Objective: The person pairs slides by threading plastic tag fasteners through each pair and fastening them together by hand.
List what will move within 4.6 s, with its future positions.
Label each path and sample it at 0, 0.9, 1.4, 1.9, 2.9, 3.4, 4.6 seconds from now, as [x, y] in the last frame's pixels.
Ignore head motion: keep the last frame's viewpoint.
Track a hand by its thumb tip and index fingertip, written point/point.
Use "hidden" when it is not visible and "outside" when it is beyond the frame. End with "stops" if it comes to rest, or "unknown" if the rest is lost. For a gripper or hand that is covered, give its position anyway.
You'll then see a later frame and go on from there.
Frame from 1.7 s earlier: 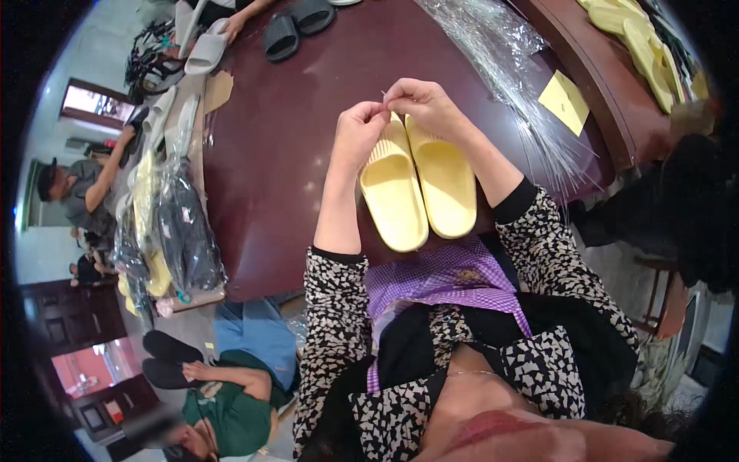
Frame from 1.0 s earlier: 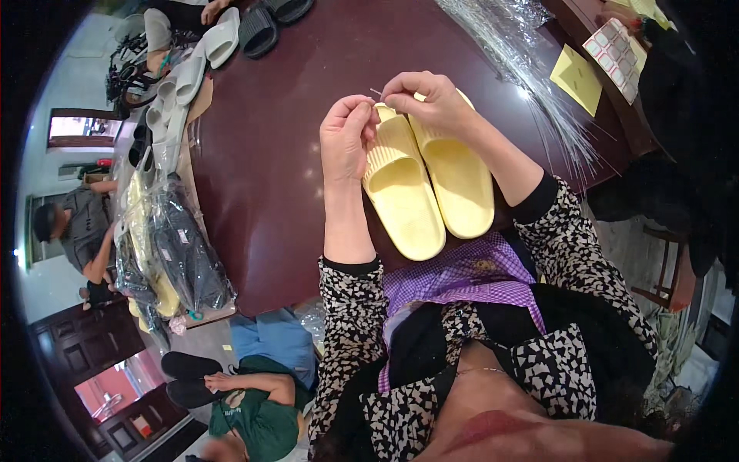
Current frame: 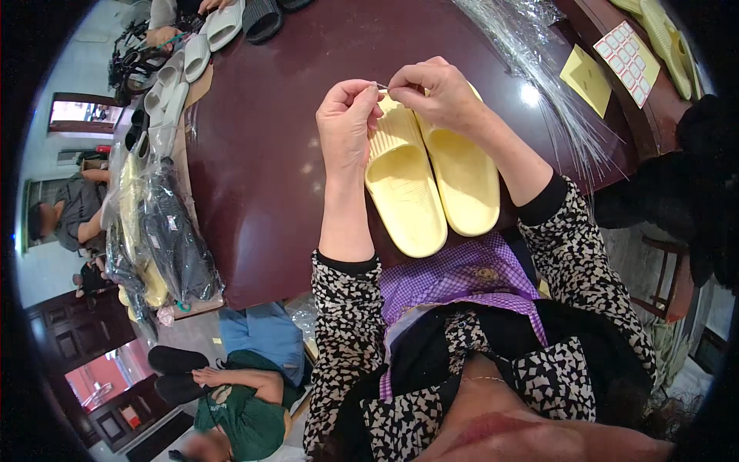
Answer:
clear plastic tag fastener: [382, 88] [367, 85] [378, 85] hidden hidden hidden hidden
clear plastic tag fastener: hidden hidden hidden hidden [595, 116] [541, 138] [483, 234]
left hand: [373, 87]/[372, 85] [349, 92]/[349, 85] [327, 97]/[324, 88] [324, 92]/[324, 83] [345, 90]/[345, 85] [531, 136]/[541, 126] [509, 239]/[525, 240]
right hand: [396, 95]/[397, 93] [434, 100]/[434, 97] [427, 146]/[444, 141] unknown

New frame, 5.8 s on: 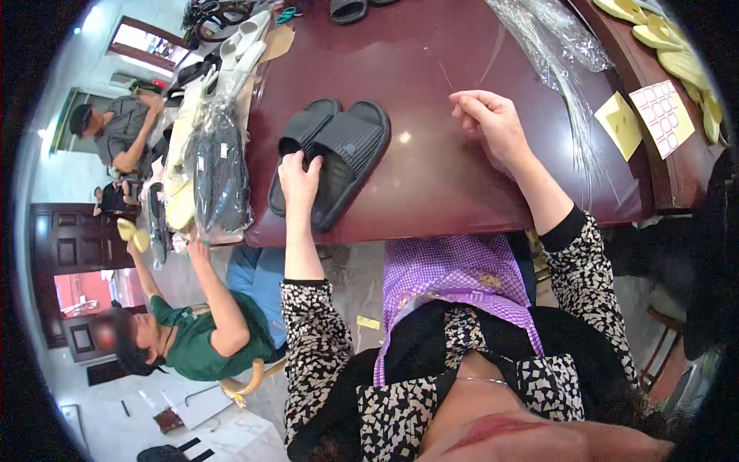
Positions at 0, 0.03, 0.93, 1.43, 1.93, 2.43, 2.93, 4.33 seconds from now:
pair of black slides: [330, 159] [332, 159] [439, 126] stops
clear plastic tag fastener: [451, 91] [451, 89] [494, 91] [438, 182] [439, 215] [444, 150] [455, 132] [449, 128]
left hand: [316, 159]/[301, 151] [321, 155]/[307, 149] [428, 111]/[423, 105] [426, 150]/[425, 143] [425, 204]/[424, 197] [434, 143]/[434, 137] [439, 123]/[438, 118] [441, 123]/[440, 118]
right hand: [463, 104]/[453, 102] [465, 102]/[454, 100] [481, 100]/[466, 101] [459, 178]/[448, 186] [463, 204]/[451, 217] [458, 128]/[451, 141] [480, 119]/[470, 125] [415, 64]/[420, 66]

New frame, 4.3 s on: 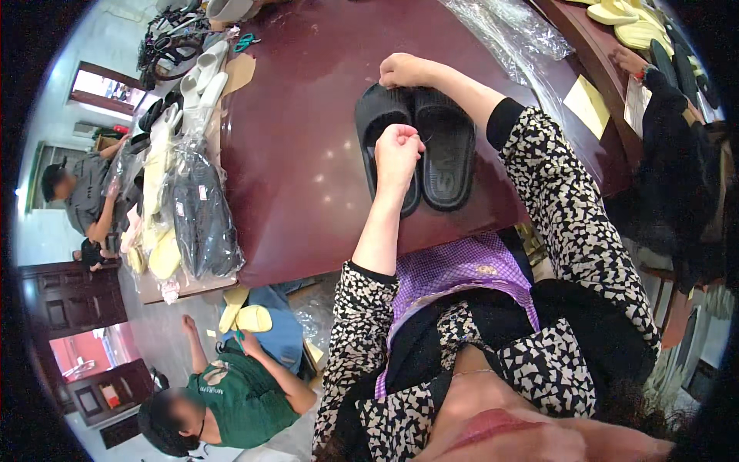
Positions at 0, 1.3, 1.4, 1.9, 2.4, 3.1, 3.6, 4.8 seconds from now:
pair of black slides: [417, 144] [417, 144] [417, 144] [426, 182] stops
clear plastic tag fastener: [423, 140] [388, 91] [395, 90] [385, 102] [389, 102] [390, 102] [392, 101] [385, 98]
left hand: [416, 137]/[414, 132] [399, 128]/[395, 120] [396, 129]/[392, 120] [378, 99]/[379, 91] [378, 102]/[379, 98] [387, 103]/[387, 102] [386, 104]/[390, 101] [366, 105]/[366, 97]
right hand: [379, 80]/[384, 81] [374, 74]/[371, 75] [376, 70]/[371, 72] [390, 102]/[384, 103] [397, 102]/[392, 100] [396, 104]/[397, 98] [396, 102]/[397, 96] [451, 114]/[447, 118]

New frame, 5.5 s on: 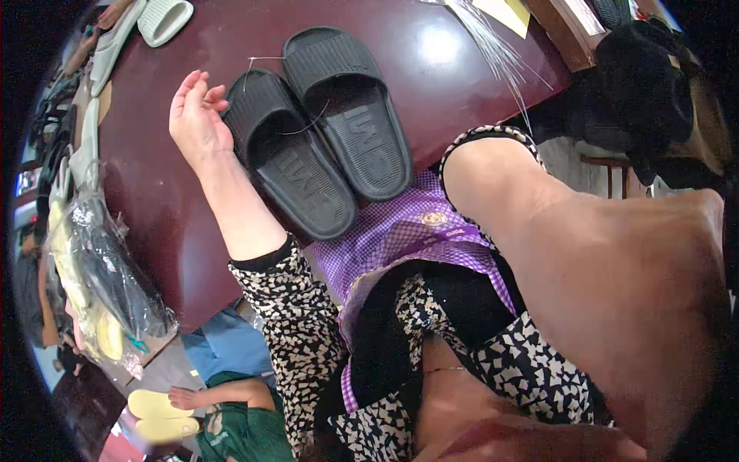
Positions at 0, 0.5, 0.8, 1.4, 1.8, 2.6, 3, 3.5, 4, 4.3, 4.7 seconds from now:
pair of black slides: [318, 133] [318, 133] [318, 133] [318, 133] [318, 133] [381, 28] hidden hidden hidden hidden hidden
clear plastic tag fastener: hidden hidden hidden hidden hidden hidden hidden hidden hidden outside [452, 4]
right hand: [691, 343]/[687, 352] [696, 340]/[705, 351] unknown

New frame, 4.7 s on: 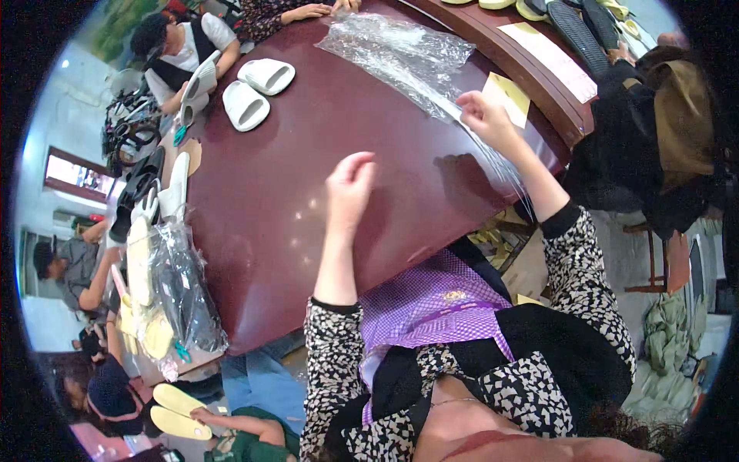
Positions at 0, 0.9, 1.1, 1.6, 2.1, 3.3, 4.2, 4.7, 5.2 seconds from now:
clear plastic tag fastener: [458, 110] [445, 125] [457, 145] [416, 210] [333, 276] [364, 260] [335, 232] [338, 176] [358, 143]
left hand: [370, 166]/[369, 157] [444, 130]/[447, 123] [442, 135]/[451, 132] [453, 208]/[466, 208] [374, 257]/[390, 251] [356, 279]/[371, 264] [350, 239]/[364, 250] [351, 230]/[362, 228] [316, 254]/[312, 249]
right hand: [463, 116]/[460, 105] [442, 130]/[443, 121] [446, 118]/[445, 116] [443, 105]/[444, 103] [437, 90]/[437, 95] [681, 273]/[635, 285] [345, 234]/[340, 235] [343, 188]/[339, 192] [360, 142]/[354, 148]

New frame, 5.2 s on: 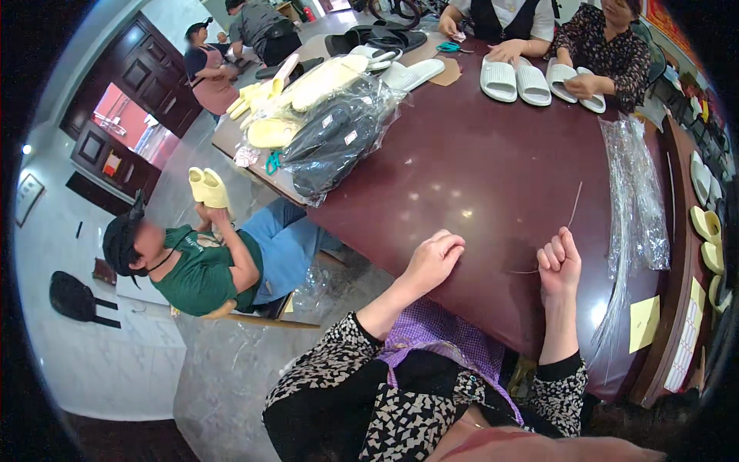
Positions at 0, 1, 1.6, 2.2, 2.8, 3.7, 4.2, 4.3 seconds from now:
pair of yellow slides: [208, 188] [208, 188] [208, 188] [430, 210] [540, 258] [521, 248] stops
clear plastic tag fastener: [567, 231] [553, 264] [562, 239] [554, 239] [584, 240] [581, 256] [531, 338] [530, 337]
left hand: [460, 249]/[462, 243] [414, 258]/[415, 247] [420, 271]/[424, 260] [415, 198]/[412, 191] [529, 241]/[520, 239] [535, 301]/[539, 294] [507, 335]/[511, 330] [506, 333]/[509, 329]
right hand: [568, 231]/[563, 231] [579, 228]/[570, 231] [573, 227]/[569, 218] [566, 228]/[561, 223] [600, 235]/[597, 230] [588, 248]/[585, 245] [544, 311]/[547, 309] [545, 312]/[548, 310]

